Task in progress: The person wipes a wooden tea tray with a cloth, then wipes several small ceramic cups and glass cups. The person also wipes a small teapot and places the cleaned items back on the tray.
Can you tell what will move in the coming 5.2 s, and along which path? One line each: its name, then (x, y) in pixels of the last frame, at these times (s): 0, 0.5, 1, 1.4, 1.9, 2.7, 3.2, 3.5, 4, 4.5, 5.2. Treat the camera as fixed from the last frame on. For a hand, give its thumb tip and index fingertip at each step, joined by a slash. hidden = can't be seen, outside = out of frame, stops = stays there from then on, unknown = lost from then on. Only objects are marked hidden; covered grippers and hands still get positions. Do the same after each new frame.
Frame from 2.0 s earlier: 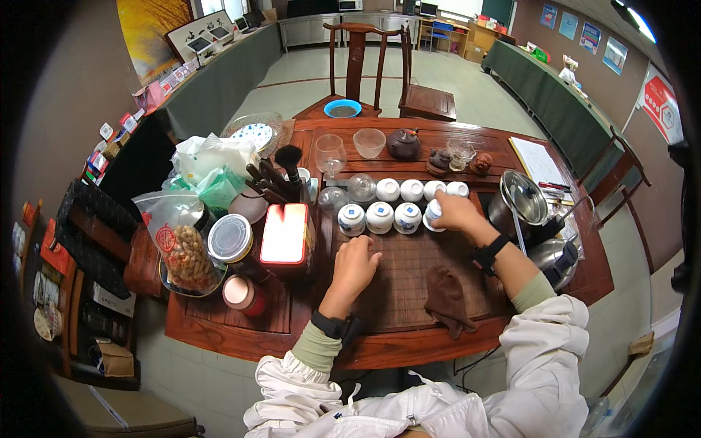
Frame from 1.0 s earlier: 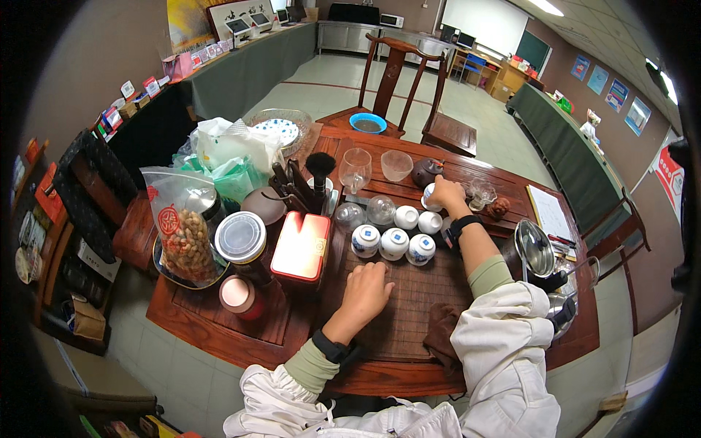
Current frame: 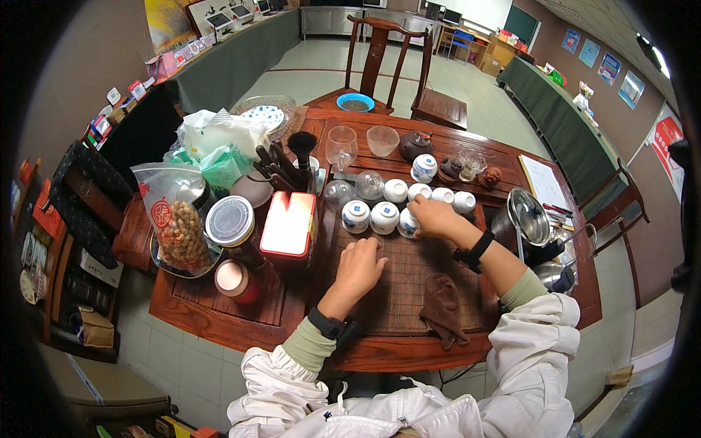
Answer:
blue-and-white ceramic cup: (411, 222) (417, 219) (398, 157) (394, 166) (394, 164) (389, 161) stops
blue-and-white ceramic cup: (384, 218) (384, 218) (384, 218) (384, 218) (384, 218) (381, 220) (384, 148) (368, 152) (367, 158) stops
right hand: (417, 235)/(414, 211) (423, 230)/(424, 204) (397, 163)/(411, 142) (398, 169)/(406, 150) (396, 171)/(405, 148) (387, 235)/(388, 210) (386, 158)/(400, 134) (370, 161)/(374, 133) (371, 161)/(376, 144) (367, 168)/(376, 144) (348, 151)/(361, 135)

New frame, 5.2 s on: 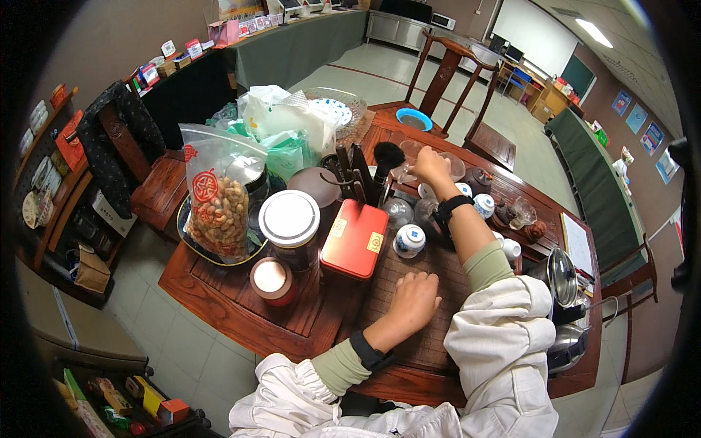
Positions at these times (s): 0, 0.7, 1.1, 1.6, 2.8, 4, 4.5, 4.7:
blue-and-white ceramic cup: (409, 241) (409, 241) (409, 241) (406, 246) (404, 177) (409, 175) stops
clear glass pitcher: (407, 160) (390, 145) stops
brown cloth: (465, 350) (465, 350) (465, 350) (465, 350) (465, 350) (465, 350) (462, 335) (463, 337)
left hand: (436, 299)/(432, 285) (433, 298)/(427, 287) (435, 299)/(430, 288) (437, 303)/(431, 292) (436, 304)/(431, 293) (419, 288)/(415, 275) (389, 299)/(381, 281) (406, 271)/(389, 255)
right hand: (410, 170)/(425, 157) (397, 153)/(409, 138) (405, 230)/(418, 208) (409, 261)/(415, 239) (403, 185)/(412, 165) (495, 277)/(506, 255) (443, 348)/(463, 322) (445, 352)/(466, 327)

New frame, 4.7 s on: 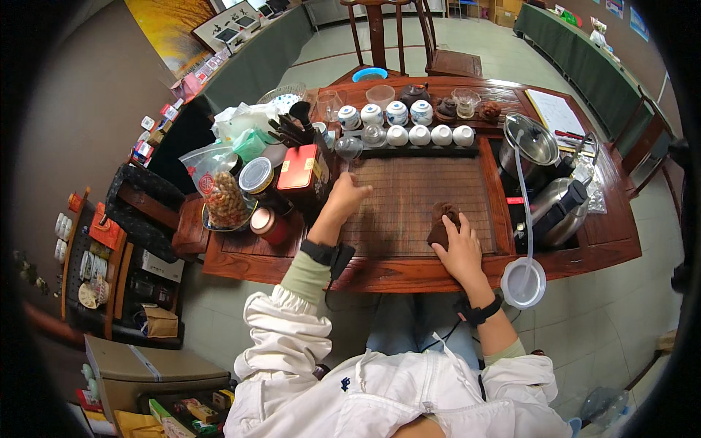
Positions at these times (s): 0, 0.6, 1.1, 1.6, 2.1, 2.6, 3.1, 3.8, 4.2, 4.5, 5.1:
brown cloth: (444, 224) (443, 225) (443, 225) (443, 225) (481, 215) (479, 220) (487, 210) (497, 242) (491, 284) (475, 303) (388, 322)
brown bamboo tea mat: (413, 206) (413, 206) (413, 206) (413, 206) (413, 206) (410, 204) (412, 202) (412, 241) (400, 279) (382, 293) (301, 293)
left hand: (369, 186)/(355, 181) (343, 155)/(337, 145) (341, 152)/(334, 142) (351, 161)/(340, 149) (350, 236)/(337, 222) (348, 235)/(331, 221) (346, 226)/(346, 226) (338, 269)/(337, 264) (323, 324)/(328, 311) (309, 347)/(313, 332) (281, 353)/(276, 339)
right hand: (437, 246)/(447, 217) (433, 248)/(444, 222) (433, 250)/(442, 224) (435, 247)/(447, 222) (474, 229)/(488, 212) (475, 237)/(491, 215) (488, 220)/(502, 200) (499, 258)/(513, 230) (492, 304)/(507, 275) (471, 320)/(487, 287) (397, 339)/(398, 307)

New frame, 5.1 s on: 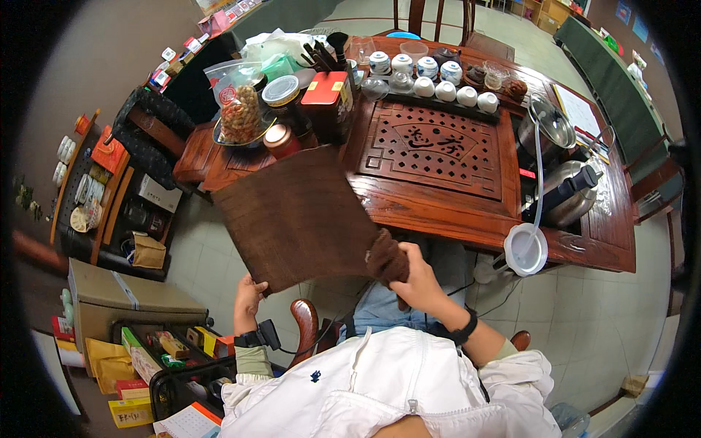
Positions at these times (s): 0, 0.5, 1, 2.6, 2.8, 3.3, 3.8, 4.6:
brown cloth: (387, 260) (350, 228) (372, 214) (262, 190) (262, 172) (270, 200) (265, 200) (288, 249)
brown bamboo tea mat: (300, 219) (259, 263) (275, 200) (340, 213) (340, 213) (342, 220) (343, 219) (341, 209)
left hand: (266, 285)/(263, 269) (227, 269)/(231, 256) (234, 262)/(237, 262) (286, 263)/(283, 240) (287, 266)/(284, 242) (288, 262)/(285, 241) (287, 264)/(286, 239) (281, 257)/(281, 235)
right hand: (392, 282)/(399, 247) (346, 236)/(351, 216) (371, 231)/(382, 207) (277, 203)/(259, 196) (273, 182)/(256, 174) (294, 219)/(276, 216) (270, 196)/(258, 172) (306, 245)/(282, 247)

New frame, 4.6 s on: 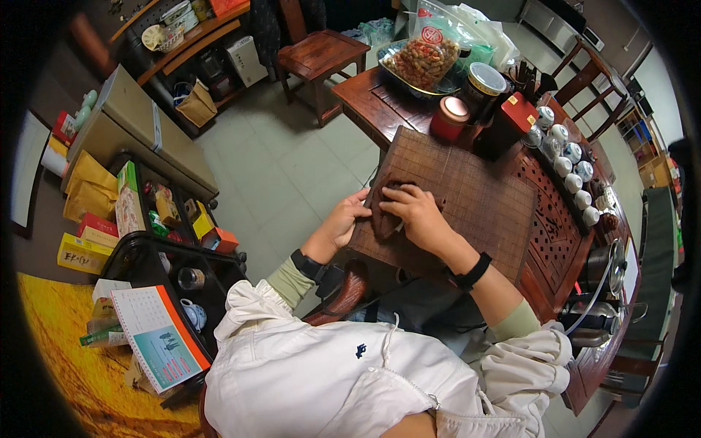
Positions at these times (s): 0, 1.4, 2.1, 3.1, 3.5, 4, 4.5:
brown cloth: (389, 210) (418, 156) (403, 255) (395, 243) (441, 163) (401, 227) (428, 183)
brown bamboo tea mat: (447, 208) (442, 214) (438, 200) (443, 205) (435, 219) (441, 207) (437, 196)
left hand: (371, 211)/(381, 189) (382, 205)/(385, 200) (373, 189)/(376, 176) (371, 184)/(377, 170) (392, 185)/(391, 184) (394, 177)/(394, 183) (395, 179)/(397, 179)
right hand: (407, 219)/(385, 205) (430, 165)/(416, 139) (410, 253)/(391, 251) (404, 250)/(383, 244) (455, 172)/(446, 141) (407, 239)/(394, 226) (437, 206)/(423, 183)

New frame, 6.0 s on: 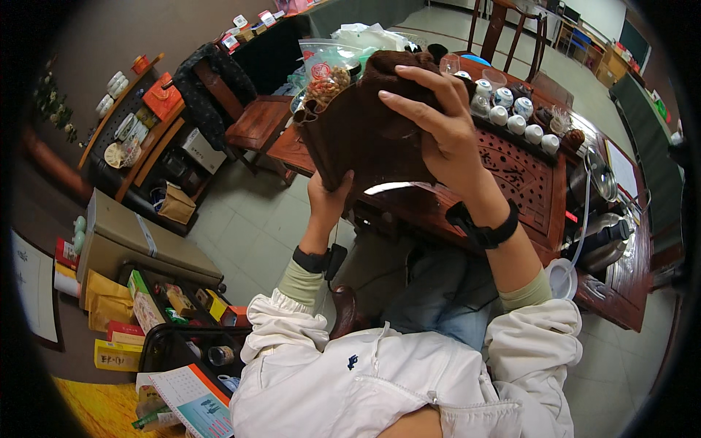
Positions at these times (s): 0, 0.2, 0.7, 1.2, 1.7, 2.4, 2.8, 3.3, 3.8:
brown cloth: (396, 79) (386, 90) (386, 195) (391, 87) (322, 140) (329, 108) (376, 218) (355, 218) (552, 214)
brown bamboo tea mat: (367, 131) (361, 133) (331, 130) (325, 146) (303, 153) (296, 168) (284, 165) (290, 152) (350, 174)
left hand: (351, 174)/(344, 162) (349, 171)/(347, 164) (328, 175)/(324, 160) (325, 174)/(317, 156) (308, 192)/(311, 161) (296, 212)/(304, 174) (278, 198)/(282, 169) (286, 192)/(289, 164) (344, 209)/(350, 179)
right hand: (424, 121)/(386, 100) (406, 123)/(371, 102) (395, 203)/(376, 194) (400, 116)/(395, 86) (334, 171)/(339, 159) (346, 133)/(325, 103) (385, 219)/(372, 207) (357, 240)/(346, 226) (546, 221)/(558, 213)

